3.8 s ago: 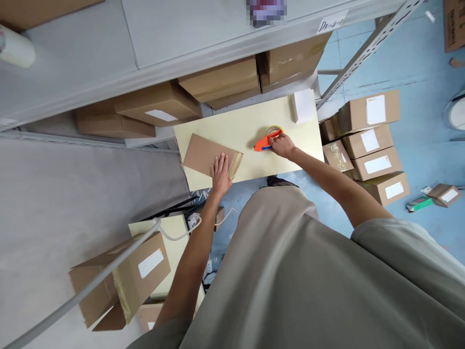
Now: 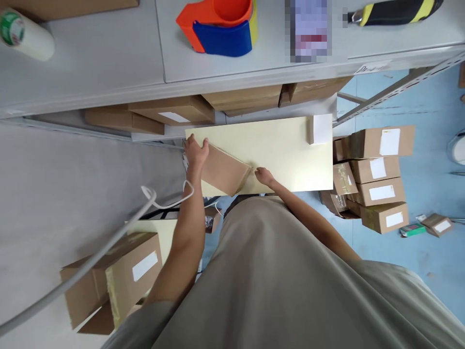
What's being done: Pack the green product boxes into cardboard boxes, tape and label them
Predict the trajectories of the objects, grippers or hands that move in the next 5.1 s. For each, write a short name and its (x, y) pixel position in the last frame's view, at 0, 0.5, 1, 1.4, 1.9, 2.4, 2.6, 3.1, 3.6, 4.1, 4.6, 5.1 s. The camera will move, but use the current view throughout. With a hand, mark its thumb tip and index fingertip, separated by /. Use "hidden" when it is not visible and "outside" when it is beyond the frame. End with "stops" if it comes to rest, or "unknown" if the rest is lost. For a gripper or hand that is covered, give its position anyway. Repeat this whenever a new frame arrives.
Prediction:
small taped cardboard box: (222, 170) (234, 165) (249, 161) (248, 159) (249, 165) (256, 153) stops
white adhesive label: hidden hidden hidden hidden hidden hidden hidden hidden hidden hidden (322, 128) (328, 137)
left hand: (207, 140)/(196, 136) (207, 150)/(211, 158) (230, 162)/(229, 170) (238, 162)/(237, 158) (234, 171)/(236, 163) (240, 173)/(236, 162) (237, 173)/(234, 160) (276, 152)/(277, 138) (286, 161)/(291, 148) (293, 165)/(299, 153) (294, 166)/(301, 153) (304, 156)/(308, 139)
right hand: (256, 172)/(252, 171) (257, 170)/(254, 164) (273, 154)/(273, 160) (258, 156)/(267, 154) (261, 167)/(261, 163) (270, 171)/(276, 148) (282, 172)/(280, 151) (311, 136)/(314, 118) (305, 132)/(306, 116) (303, 132)/(306, 115) (324, 129)/(318, 129) (329, 159)/(323, 161)

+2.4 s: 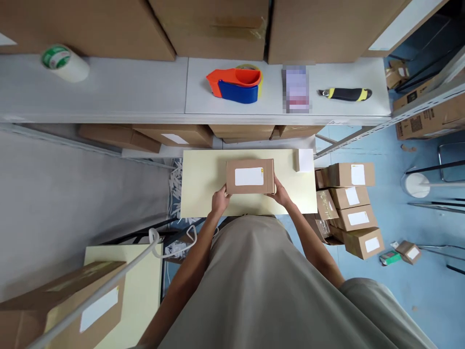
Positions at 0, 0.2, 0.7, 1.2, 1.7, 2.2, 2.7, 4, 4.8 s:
left hand: (235, 194)/(231, 183) (232, 194)/(230, 182) (270, 175)/(271, 164) (278, 184)/(282, 173) (284, 188)/(289, 178) (285, 189)/(290, 178) (293, 181)/(296, 167) (305, 159)/(299, 165) unknown
right hand: (263, 193)/(269, 172) (274, 195)/(272, 175) (298, 165)/(299, 151) (293, 161)/(293, 149) (291, 161)/(293, 148) (309, 160)/(304, 159) (314, 184)/(309, 186) (301, 170)/(299, 161) (307, 150)/(305, 149)

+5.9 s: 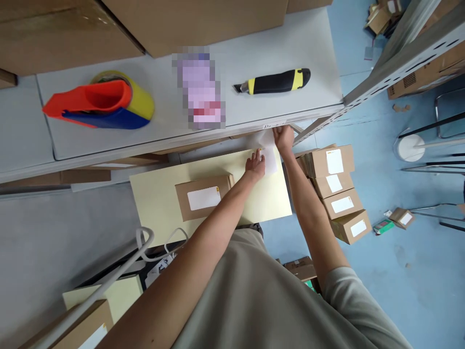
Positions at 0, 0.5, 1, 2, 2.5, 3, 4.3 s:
white adhesive label: (267, 142) (283, 171) (189, 220) (137, 258) (131, 244) (141, 243) (201, 221)
label backing paper: hidden hidden hidden (136, 251) (112, 222) hidden hidden
left hand: (265, 167)/(265, 156) (258, 177)/(258, 166) (178, 241)/(186, 240) (138, 258)/(143, 256) (104, 228)/(104, 231) unknown
right hand: (273, 121)/(274, 128) (289, 168)/(285, 168) (198, 209)/(211, 211) (129, 261)/(139, 263) (132, 250)/(146, 249) (143, 249)/(156, 247) (218, 213)/(222, 214)

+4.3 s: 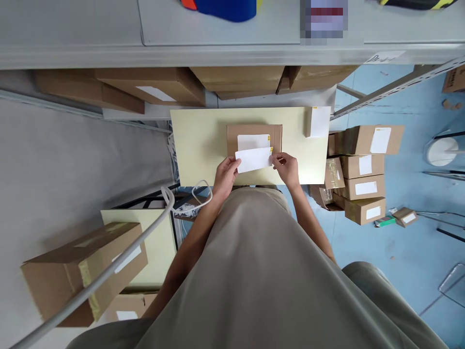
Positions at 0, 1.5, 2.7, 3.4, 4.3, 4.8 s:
white adhesive label: (254, 159) (253, 145) stops
left hand: (241, 160)/(238, 161) (241, 144)/(235, 142) stops
right hand: (271, 155)/(271, 159) (269, 142)/(269, 148) (270, 143)/(268, 146) (270, 144)/(268, 142) (255, 154)/(253, 153) (244, 163)/(241, 161)

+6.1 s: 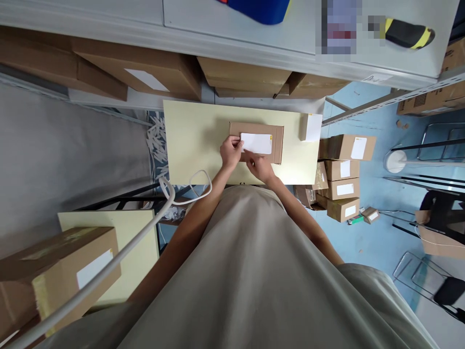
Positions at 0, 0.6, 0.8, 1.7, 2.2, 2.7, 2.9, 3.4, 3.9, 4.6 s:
small taped cardboard box: (256, 142) (256, 142) (256, 142) (256, 142) (258, 143) (274, 180) (276, 196) (302, 215) (358, 204) (364, 172)
white adhesive label: (256, 143) (257, 143) (256, 143) (256, 142) (256, 143) hidden hidden hidden (364, 193) (365, 172)
left hand: (241, 142)/(240, 139) (241, 141)/(240, 140) (241, 141)/(240, 140) (233, 141)/(232, 138) (225, 147)/(223, 147) (249, 180)/(249, 176) (259, 192)/(255, 186) (284, 208)/(278, 201) (344, 201)/(336, 192) (344, 190)/(342, 181)
right hand: (249, 160)/(245, 149) (250, 154)/(249, 141) (252, 154)/(252, 140) (248, 152)/(243, 138) (276, 157)/(286, 147) (298, 183)/(292, 170) (296, 201)/(290, 190) (321, 217)/(313, 208) (373, 208)/(360, 208) (373, 183)/(370, 180)

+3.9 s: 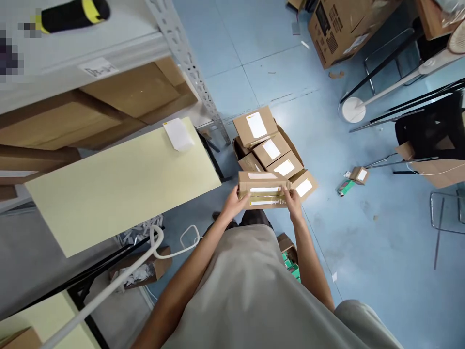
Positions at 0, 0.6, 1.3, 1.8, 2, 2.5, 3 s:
small taped cardboard box: (262, 190) (272, 148) (257, 158) hidden hidden hidden hidden
white adhesive label: (262, 175) (272, 148) (258, 157) hidden hidden hidden hidden
left hand: (251, 193)/(245, 186) (265, 177)/(263, 167) (208, 201)/(209, 202) (47, 315)/(65, 303) outside outside outside
right hand: (285, 186)/(284, 189) (293, 153)/(293, 150) (240, 168)/(246, 164) (88, 253)/(104, 234) (7, 327)/(32, 301) outside outside

